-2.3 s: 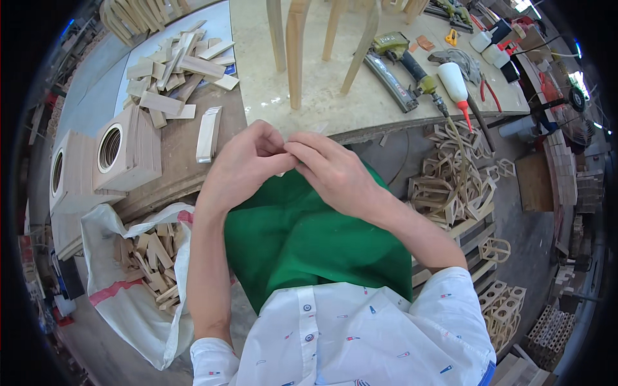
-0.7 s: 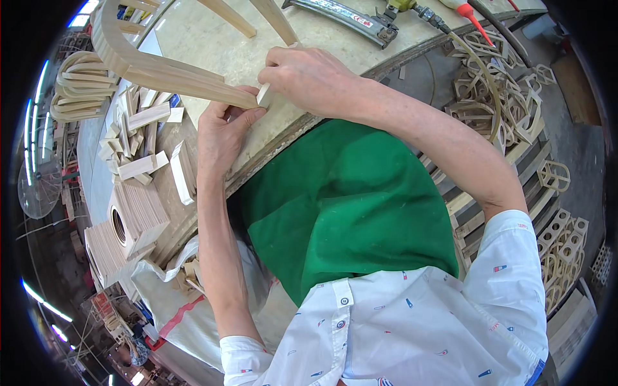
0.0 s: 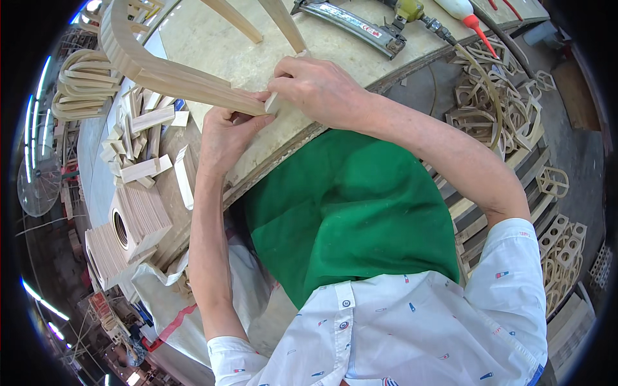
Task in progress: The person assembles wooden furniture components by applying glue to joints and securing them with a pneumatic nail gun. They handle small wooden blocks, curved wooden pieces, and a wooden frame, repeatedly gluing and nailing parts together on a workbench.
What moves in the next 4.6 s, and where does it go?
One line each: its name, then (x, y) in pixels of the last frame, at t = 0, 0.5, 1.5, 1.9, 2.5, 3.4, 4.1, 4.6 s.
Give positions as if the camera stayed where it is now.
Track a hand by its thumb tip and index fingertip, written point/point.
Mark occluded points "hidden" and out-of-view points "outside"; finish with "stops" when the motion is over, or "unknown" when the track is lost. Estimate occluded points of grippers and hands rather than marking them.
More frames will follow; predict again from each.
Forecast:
arched wooden frame: (179, 63) (179, 62) (196, 56) (187, 58) (188, 63) (185, 62) (188, 52) (189, 37)
small wooden slat: (275, 96) (278, 96) (289, 80) (290, 78) (290, 78) (287, 79) (289, 79) (283, 84)
yellow-green pneumatic nail gun: (377, 15) (377, 15) (374, 18) (349, 145) (339, 149) (341, 148) (344, 143) (370, 119)
left hand: (269, 118)/(267, 97) (270, 118)/(268, 101) (272, 114)/(270, 97) (272, 113)/(270, 99) (272, 112)/(271, 95) (269, 116)/(270, 95) (266, 118)/(266, 100) (279, 69)/(275, 43)
right hand: (291, 91)/(280, 87) (291, 93)/(281, 88) outside (366, 136)/(353, 126) (348, 142)/(337, 134) (348, 141)/(338, 137) (351, 134)/(341, 132) (375, 110)/(361, 106)

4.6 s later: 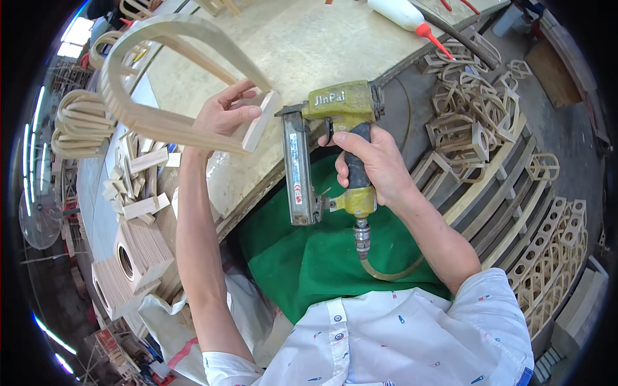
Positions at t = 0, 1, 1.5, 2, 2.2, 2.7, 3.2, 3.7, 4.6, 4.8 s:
arched wooden frame: (174, 87) (168, 97) (169, 92) (182, 93) (193, 96) (191, 97) (189, 97) (188, 99) stops
yellow-green pneumatic nail gun: (335, 145) (332, 124) (334, 113) (379, 48) (397, 39) (336, 119) (333, 115) (332, 118) stops
left hand: (255, 109)/(250, 84) (262, 116)/(262, 92) (263, 113)/(262, 92) (270, 109)/(269, 87) (273, 109)/(272, 85) (270, 107)/(270, 85) stops
right hand: (339, 135)/(328, 133) (336, 120)/(330, 123) (339, 102)/(333, 107) (389, 28)/(375, 35) (389, 50)/(380, 52) (351, 126)/(328, 105) (344, 121)/(323, 103) (347, 127)/(320, 107) (342, 129)/(322, 113) (341, 130)/(322, 114)

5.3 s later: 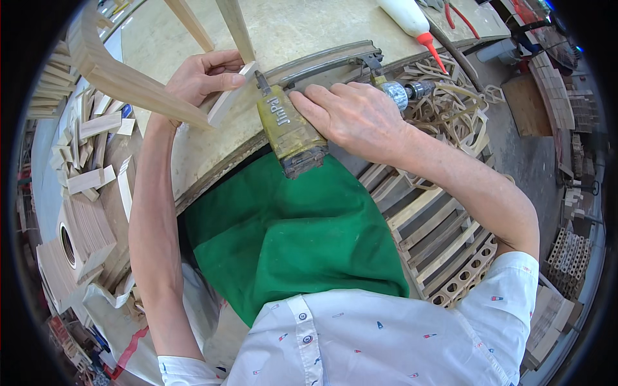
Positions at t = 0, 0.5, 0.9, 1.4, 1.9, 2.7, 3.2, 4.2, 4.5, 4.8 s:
arched wooden frame: (154, 60) (159, 43) (181, 29) (167, 34) (171, 37) (170, 42) (171, 52) (162, 61) stops
small wooden slat: (232, 94) (233, 93) (243, 86) (232, 76) (218, 64) (211, 63) (224, 51) stops
yellow-green pneumatic nail gun: (311, 106) (321, 35) (328, 11) (306, 20) (317, 25) stops
small wooden slat: (125, 187) (125, 187) (125, 187) (125, 187) (128, 180) (213, 157) (228, 106) (222, 108) stops
left hand: (242, 80)/(247, 58) (221, 66)/(224, 42) (162, 95)/(151, 84) (170, 108)/(160, 104) (137, 193)/(123, 190) (190, 157)/(179, 140) (208, 129)/(210, 111) (217, 132)/(216, 103) (218, 134)/(219, 106) (217, 130)/(218, 114)
right hand: (321, 116)/(305, 94) (332, 58)/(327, 28) outside (311, 22)/outside (242, 69)/(240, 54) (238, 137)/(227, 127) (252, 92)/(250, 87) (248, 95)/(242, 93) (245, 96)/(237, 88) (241, 96)/(236, 86)

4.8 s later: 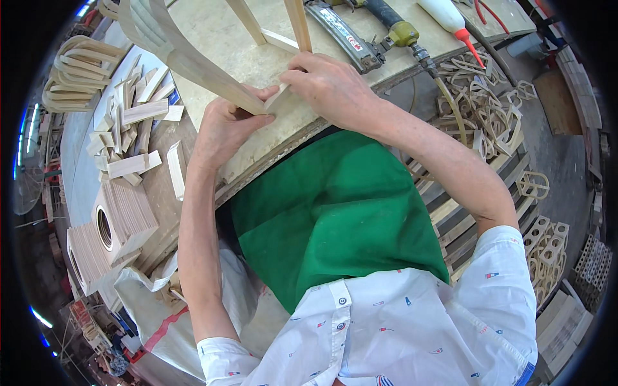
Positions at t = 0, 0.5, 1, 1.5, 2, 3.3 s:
arched wooden frame: (214, 50) (220, 40) (217, 55) (216, 55) (216, 57) (209, 27)
yellow-green pneumatic nail gun: (369, 26) (357, 19) (376, 118) (331, 152) (330, 153) (362, 128)
small wooden slat: (277, 96) (288, 85) (288, 86) (289, 83) (289, 81) (285, 86)
left hand: (271, 119)/(271, 104) (269, 117)/(268, 103) (270, 118)/(269, 102) (267, 117)/(269, 101) (266, 116)/(269, 97) (248, 88)/(253, 61)
right hand: (295, 87)/(289, 77) outside (392, 104)/(377, 107) (342, 146)/(330, 145) (337, 152)/(327, 147) (377, 122)/(364, 119)

